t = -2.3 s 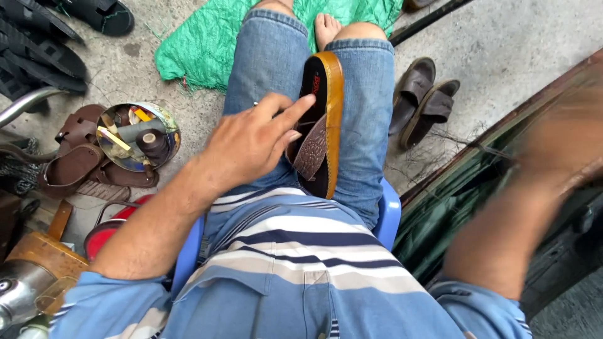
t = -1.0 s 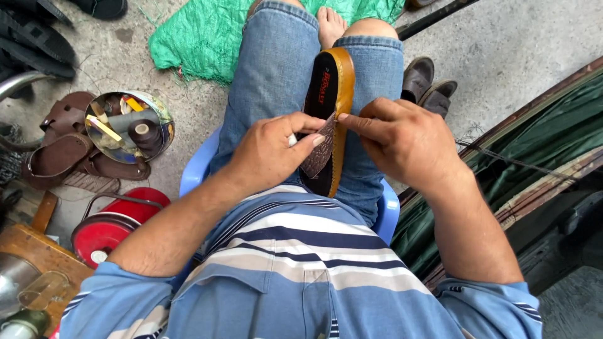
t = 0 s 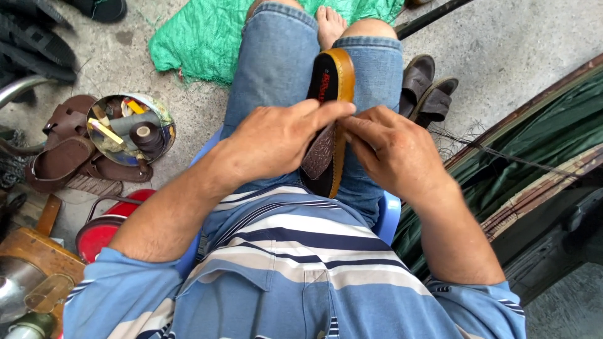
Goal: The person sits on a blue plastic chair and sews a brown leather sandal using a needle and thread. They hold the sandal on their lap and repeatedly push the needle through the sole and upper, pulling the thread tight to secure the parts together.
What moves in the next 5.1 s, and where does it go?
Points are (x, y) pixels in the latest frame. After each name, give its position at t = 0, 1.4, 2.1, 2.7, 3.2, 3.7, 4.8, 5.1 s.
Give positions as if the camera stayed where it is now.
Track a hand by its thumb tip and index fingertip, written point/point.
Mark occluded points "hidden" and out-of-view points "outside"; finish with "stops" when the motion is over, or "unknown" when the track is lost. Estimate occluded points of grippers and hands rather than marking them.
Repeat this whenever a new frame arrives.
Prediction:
sewing awl: hidden (329, 118) (362, 130) (391, 140) (565, 154) (380, 121) (345, 119) (342, 119)
dark sewing thread: hidden (309, 127) (361, 118) (369, 114) (376, 111) (339, 117) hidden hidden
left hand: (309, 127)/(346, 102) (290, 142)/(292, 137) (305, 124)/(345, 105) (337, 130)/(339, 127) (327, 144)/(330, 140) (301, 134)/(302, 135) (327, 154)/(333, 101) (330, 145)/(331, 121)
right hand: (355, 143)/(342, 125) (344, 133)/(346, 130) (399, 134)/(386, 115) (363, 129)/(368, 132) (602, 118)/(575, 123) (360, 118)/(359, 111) (371, 131)/(348, 118) (361, 133)/(347, 112)

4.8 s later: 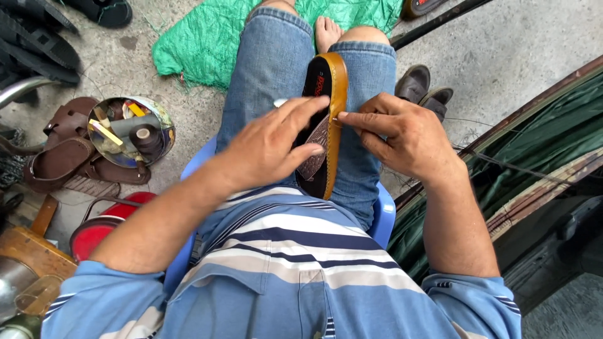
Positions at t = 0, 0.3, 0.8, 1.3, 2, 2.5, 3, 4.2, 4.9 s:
brown sandal with tan sole: (325, 127) (324, 118) (315, 110) (324, 124) (329, 126) (330, 124) (324, 129) (315, 131) (324, 123)
sewing awl: (337, 119) (335, 119) (325, 112) (335, 115) (343, 126) (348, 133) hidden hidden (333, 116)
dark sewing thread: hidden hidden hidden hidden (371, 110) (368, 117) (367, 122) (309, 121) hidden
left hand: (319, 152)/(325, 101) (323, 144)/(324, 121) (321, 145)/(327, 122) (312, 122)/(325, 112) (360, 142)/(364, 98) (324, 146)/(329, 140) (305, 132)/(321, 102) (270, 119)/(278, 95) (323, 138)/(322, 124)
right hand: (363, 131)/(340, 117) (353, 133)/(340, 112) (344, 129)/(334, 119) (349, 131)/(340, 121) (410, 139)/(382, 106) (345, 137)/(356, 126) (577, 133)/(578, 128) (513, 145)/(494, 138) (362, 130)/(336, 114)

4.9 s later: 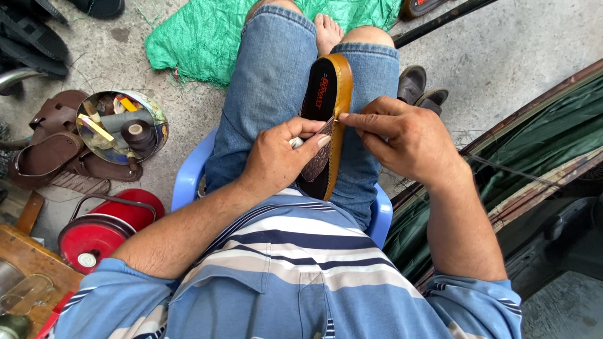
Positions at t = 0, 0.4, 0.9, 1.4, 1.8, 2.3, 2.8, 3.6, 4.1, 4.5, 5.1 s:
brown sandal with tan sole: (327, 125) (326, 120) (329, 132) (329, 128) (334, 138) (333, 130) (326, 133) (326, 133) (326, 133) (328, 129) (328, 122)
sewing awl: (337, 119) (328, 119) (351, 123) (375, 127) (395, 131) (388, 130) (372, 124) (391, 147) (358, 127) (377, 159) (341, 116)
dark sewing thread: hidden hidden hidden (372, 112) (360, 123) (339, 122) (321, 122) (321, 124) (316, 120) (363, 126) (336, 124)
left hand: (326, 140)/(324, 125) (327, 145)/(334, 125) (319, 130)/(331, 126) (320, 121)/(349, 107) (352, 123)/(352, 118) (329, 143)/(331, 138) (301, 135)/(308, 121) (296, 125)/(310, 98) (298, 125)/(307, 95) (327, 136)/(325, 118) (330, 143)/(333, 122)
right hand: (366, 133)/(341, 116) (348, 129)/(348, 127) (349, 132)/(342, 122) (409, 142)/(390, 115) (370, 137)/(374, 101) (382, 141)/(377, 143) (385, 124)/(378, 105) (360, 138)/(360, 134) (385, 142)/(364, 120) (395, 182)/(379, 159) (360, 131)/(347, 111)

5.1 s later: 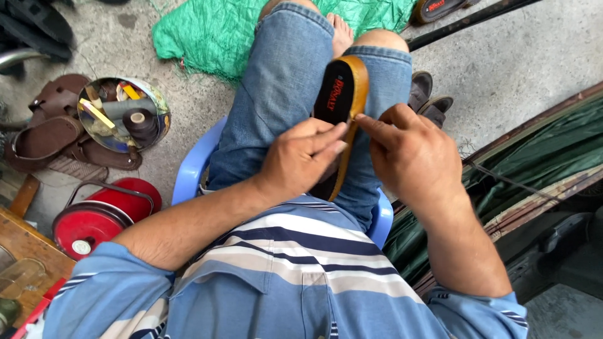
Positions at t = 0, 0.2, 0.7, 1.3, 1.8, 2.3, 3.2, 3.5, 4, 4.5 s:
brown sandal with tan sole: (340, 122) (338, 119) (329, 126) (342, 128) (343, 129) (346, 133) (361, 138) (345, 130) (348, 137) (346, 130)
sewing awl: (354, 118) (348, 115) (345, 113) hidden hidden (365, 133) (394, 125) (400, 126) (379, 120) (358, 114)
dark sewing thread: (349, 126) (340, 124) (317, 121) (353, 121) (384, 121) (352, 129) (369, 119) (360, 114) (334, 109) hidden
left hand: (342, 144)/(346, 123) (341, 143)/(346, 122) (297, 126)/(301, 122) (333, 120)/(369, 96) (365, 139)/(375, 111) (341, 138)/(348, 136) (315, 139)/(327, 148) (332, 131)/(346, 111) (238, 81)/(260, 66) (347, 141)/(349, 109)
right hand: (372, 134)/(360, 113) (365, 129)/(353, 112) (365, 134)/(354, 121) (367, 137)/(356, 116) (410, 145)/(395, 109) (366, 133)/(370, 130) (372, 116)/(372, 116) (370, 120)/(373, 120) (432, 128)/(415, 99) (387, 129)/(363, 113)

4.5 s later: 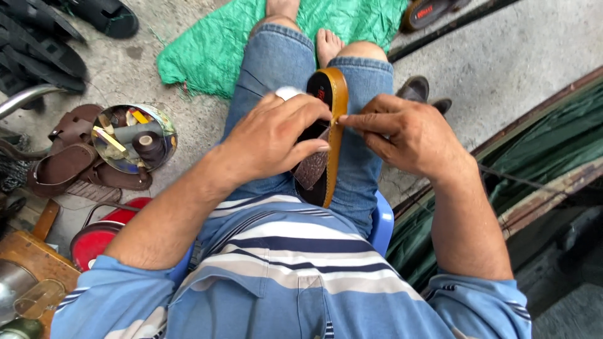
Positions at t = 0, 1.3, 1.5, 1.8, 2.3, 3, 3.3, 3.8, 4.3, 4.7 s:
sewing awl: (338, 120) (335, 113) (336, 115) (390, 121) (386, 121) (579, 114) (362, 119) (380, 128) (356, 121) (336, 115)
dark sewing thread: hidden (321, 115) (330, 114) (335, 114) (345, 115) (322, 116) (320, 121) (341, 119) (315, 116) (317, 117)
left hand: (328, 146)/(329, 115) (322, 110)/(335, 99) (323, 116)/(347, 92) (322, 114)/(349, 96) (312, 132)/(331, 93) (296, 116)/(304, 106) (293, 135)/(303, 125) (317, 124)/(325, 109) (238, 95)/(254, 84) (302, 120)/(312, 101)
right hand: (368, 132)/(342, 118) (350, 124)/(347, 113) (354, 134)/(343, 114) (367, 135)/(366, 107) (351, 128)/(352, 124) outside/(602, 95) (351, 126)/(352, 108) (349, 124)/(352, 120) (379, 137)/(360, 111) (366, 127)/(340, 113)

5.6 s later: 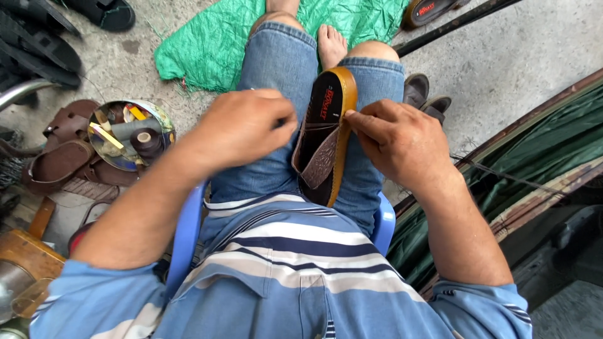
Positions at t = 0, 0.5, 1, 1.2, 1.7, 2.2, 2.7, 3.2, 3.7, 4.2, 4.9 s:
sewing awl: (339, 115) (343, 112) (382, 126) (390, 129) (388, 106) (377, 115) (382, 125) (355, 120) (345, 111) (336, 112) hidden
dark sewing thread: (318, 124) (338, 112) (364, 116) (353, 118) (334, 106) (334, 119) (349, 120) (283, 103) hidden hidden (358, 111)
left hand: (299, 129)/(297, 127) (330, 114)/(350, 82) (337, 107)/(356, 90) (325, 123)/(346, 95) (314, 108)/(321, 86) (305, 139)/(313, 138) (325, 129)/(334, 108) (144, 56)/(130, 53) (336, 126)/(336, 120) (320, 128)/(325, 123) (331, 109)/(358, 89)
right hand: (360, 125)/(349, 118) (355, 124)/(350, 114) (398, 135)/(383, 110) (364, 130)/(364, 127) (369, 105)/(366, 100) (361, 116)/(359, 103) (359, 124)/(366, 123) (377, 133)/(359, 115) (366, 130)/(349, 109) (358, 125)/(344, 115) (389, 135)/(370, 110)

